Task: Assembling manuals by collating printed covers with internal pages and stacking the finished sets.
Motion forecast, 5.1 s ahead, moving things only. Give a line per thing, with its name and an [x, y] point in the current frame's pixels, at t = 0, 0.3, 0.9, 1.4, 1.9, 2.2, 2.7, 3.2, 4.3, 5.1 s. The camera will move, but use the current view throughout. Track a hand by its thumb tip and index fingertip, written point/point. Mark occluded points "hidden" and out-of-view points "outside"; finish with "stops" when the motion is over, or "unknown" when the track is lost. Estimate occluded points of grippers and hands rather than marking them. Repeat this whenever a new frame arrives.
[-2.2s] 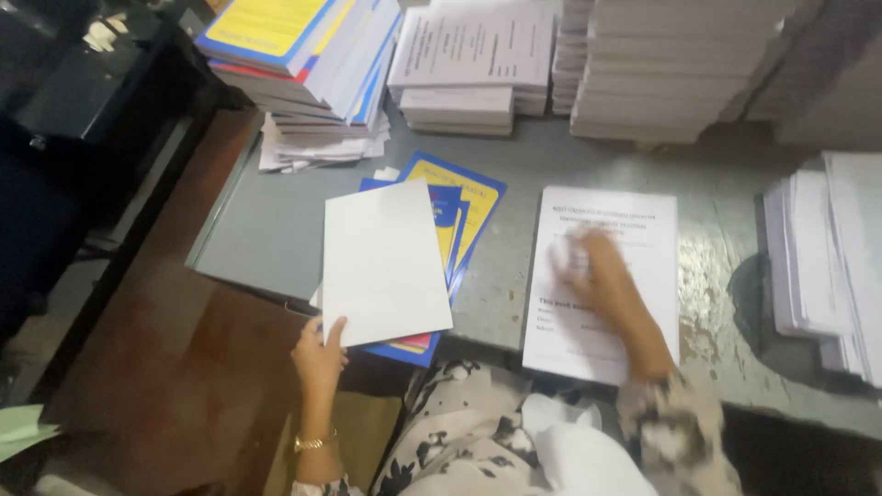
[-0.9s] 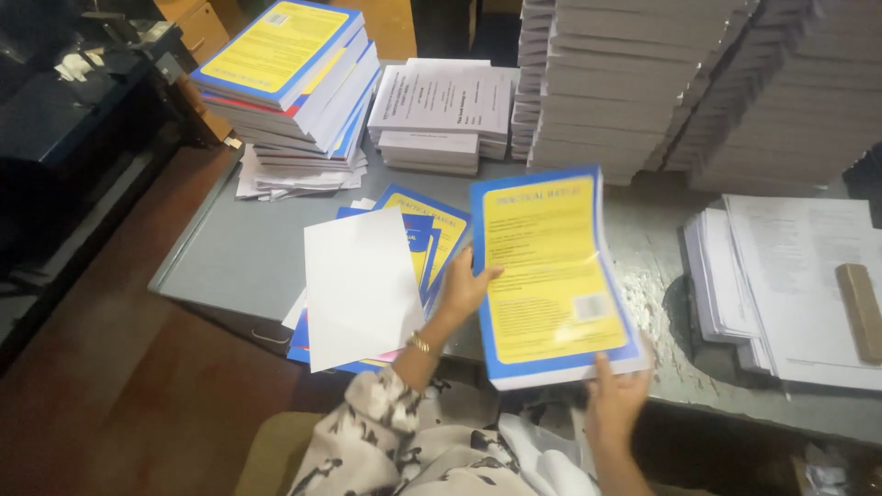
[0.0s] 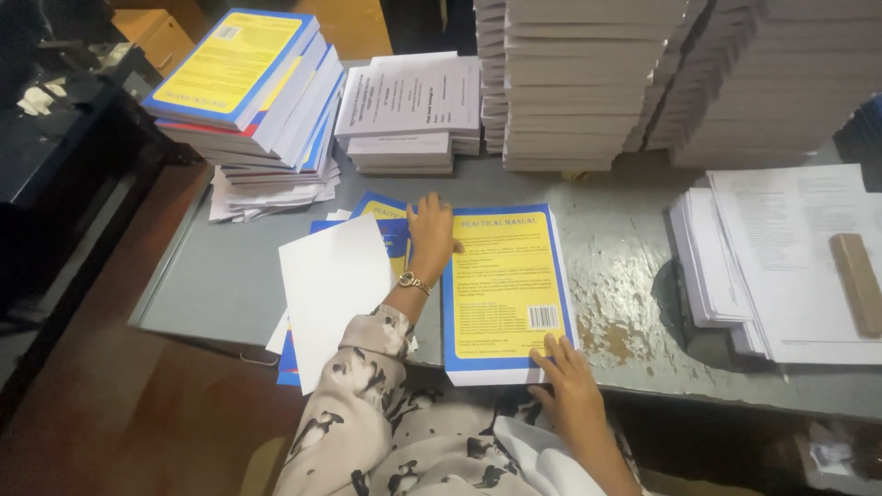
block of white printed pages: [507, 296] [507, 296] [507, 296] [507, 296] [507, 296] [507, 296] [507, 296] [499, 279] [537, 350] [567, 307]
yellow and blue back cover sheet: [504, 287] [504, 287] [512, 270] [507, 258] [654, 281] [723, 295] [375, 303] [358, 295] [352, 284] [352, 284]
left hand: [465, 250]/[447, 209] [455, 210]/[443, 206] [534, 361]/[522, 361] [525, 315]/[529, 283] [523, 322]/[520, 290] [522, 325]/[520, 295] [351, 330]/[336, 314] [324, 319]/[300, 305] [458, 327]/[453, 317] [483, 310]/[478, 275]
right hand: [530, 393]/[533, 354] [514, 395]/[537, 345] [579, 350]/[584, 316] [534, 329]/[531, 294] [616, 343]/[633, 341] [690, 352]/[675, 378] [445, 415]/[418, 355] [516, 343]/[492, 332] [620, 341]/[626, 341] [631, 323]/[655, 275]

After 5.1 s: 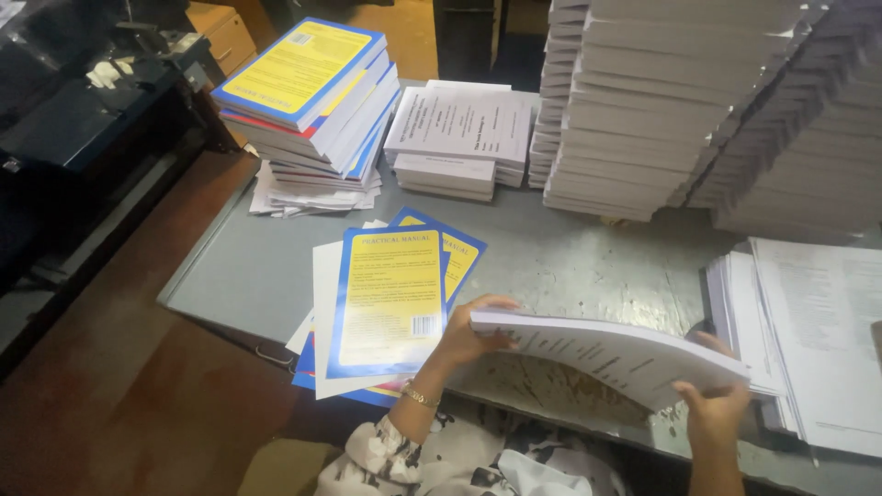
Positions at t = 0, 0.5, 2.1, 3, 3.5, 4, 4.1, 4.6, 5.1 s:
block of white printed pages: [606, 355] [606, 357] hidden [466, 116] stops
left hand: [519, 344]/[517, 308] [515, 343]/[500, 304] [324, 265]/[339, 248] [282, 262]/[293, 256] [288, 261]/[298, 256] [289, 255]/[300, 251] stops
right hand: [670, 381]/[698, 337] [684, 392]/[720, 335] unknown

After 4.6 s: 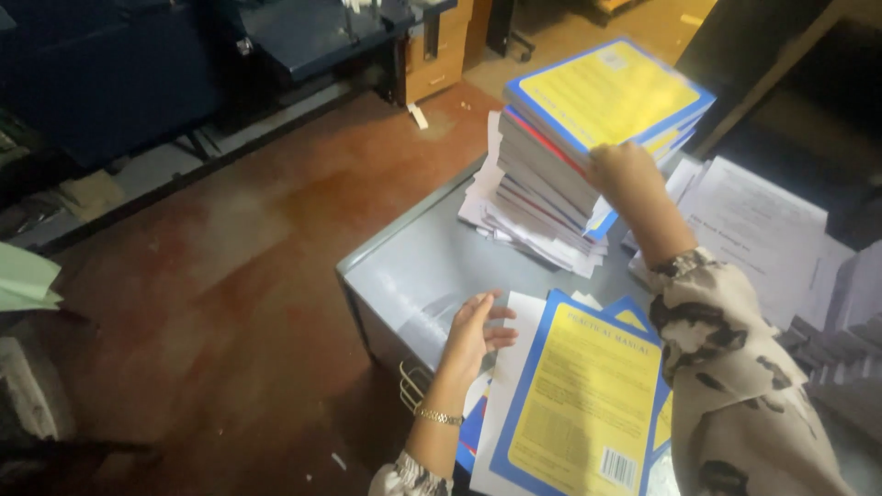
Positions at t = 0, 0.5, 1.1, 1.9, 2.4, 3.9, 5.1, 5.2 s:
block of white printed pages: [609, 101] [606, 110] [616, 115] outside outside stops
white-backed front cover sheet: hidden hidden hidden outside outside outside [573, 419] [588, 420]
left hand: [490, 294]/[497, 292] [486, 297]/[494, 294] [490, 299]/[486, 290] outside outside outside [523, 464]/[498, 435] [532, 472]/[512, 444]
right hand: [592, 171]/[598, 169] [621, 190]/[624, 188] [653, 182]/[643, 178] outside outside outside outside outside

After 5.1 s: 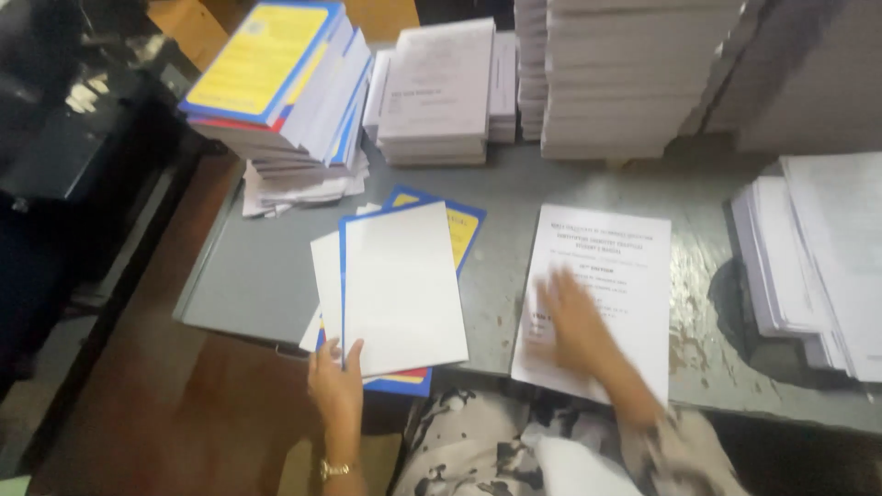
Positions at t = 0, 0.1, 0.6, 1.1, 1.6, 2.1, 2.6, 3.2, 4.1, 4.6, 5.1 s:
block of white printed pages: [595, 303] [595, 303] [601, 292] [641, 327] [567, 340] [542, 311] stops
yellow and blue back cover sheet: hidden hidden hidden [639, 287] [566, 296] [558, 289] [558, 289] [735, 262] [541, 302] stops
left hand: [360, 341]/[338, 335] [360, 341]/[341, 333] [461, 355]/[474, 350] [543, 305]/[538, 324] [517, 272]/[507, 248] [516, 239]/[499, 206] [513, 228]/[505, 224] [575, 356]/[567, 313] [490, 325]/[502, 316] stops
right hand: [536, 335]/[537, 274] [556, 391]/[534, 320] [604, 374]/[568, 336] [738, 342]/[736, 322] [615, 387]/[665, 367] [577, 398]/[583, 366] [560, 404]/[593, 349] [728, 370]/[725, 375] [533, 408]/[517, 378] [538, 410]/[518, 380] [543, 409]/[522, 379]

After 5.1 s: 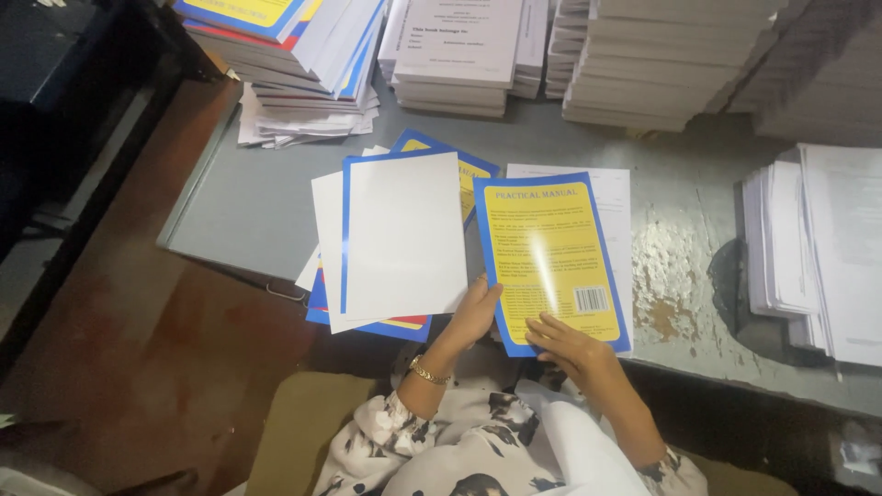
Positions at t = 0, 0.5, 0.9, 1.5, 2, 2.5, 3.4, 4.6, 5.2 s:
block of white printed pages: [612, 227] [612, 227] [612, 227] [612, 227] [612, 227] [612, 227] [612, 227] [612, 227] [630, 218]
yellow and blue back cover sheet: [551, 263] [557, 254] [558, 253] [555, 251] [552, 241] [676, 230] [675, 259] [396, 249] [386, 241]
left hand: [505, 279]/[517, 274] [507, 283]/[522, 272] [505, 280]/[522, 272] [510, 280]/[526, 271] [495, 281]/[499, 274] [551, 258]/[542, 218] [523, 264]/[555, 249] [348, 266]/[330, 246] [374, 257]/[374, 237]
right hand: [544, 363]/[528, 333] [554, 339]/[547, 324] [553, 339]/[551, 327] [555, 329]/[564, 321] [597, 302]/[610, 305] [726, 310]/[762, 314] [624, 357]/[637, 326] [538, 355]/[537, 297] [570, 302]/[561, 283]

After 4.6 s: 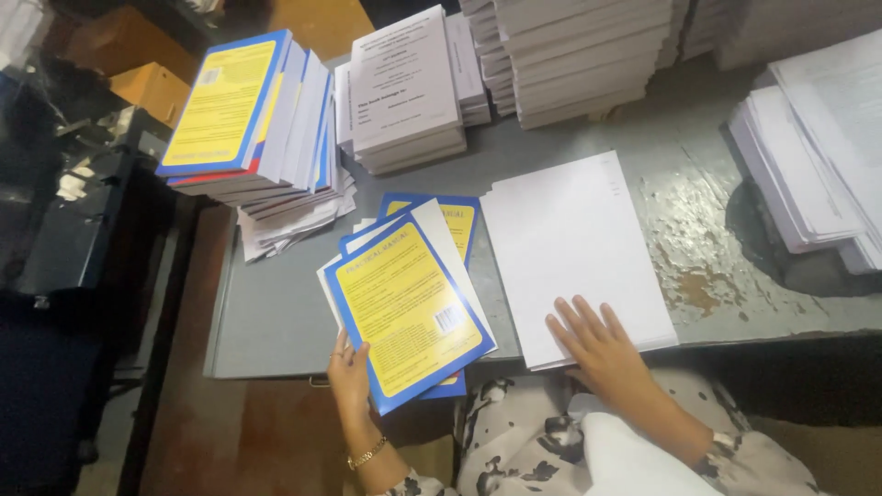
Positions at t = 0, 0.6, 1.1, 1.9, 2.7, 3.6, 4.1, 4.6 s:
block of white printed pages: [579, 259] [560, 243] [572, 334] [636, 260] [632, 270] [644, 274] [600, 279] [473, 261]
left hand: [365, 345]/[345, 330] [381, 333]/[376, 313] [444, 298]/[483, 272] [515, 282]/[500, 255] [530, 281]/[490, 241] [516, 285]/[508, 268] [508, 311]/[510, 288] [419, 310]/[419, 289]
right hand: [576, 371]/[548, 317] [583, 312]/[567, 296] [684, 249]/[670, 252] [735, 248]/[749, 231] [725, 268]/[733, 219] [714, 264]/[731, 247] [716, 296]/[706, 270] [549, 279]/[558, 246]

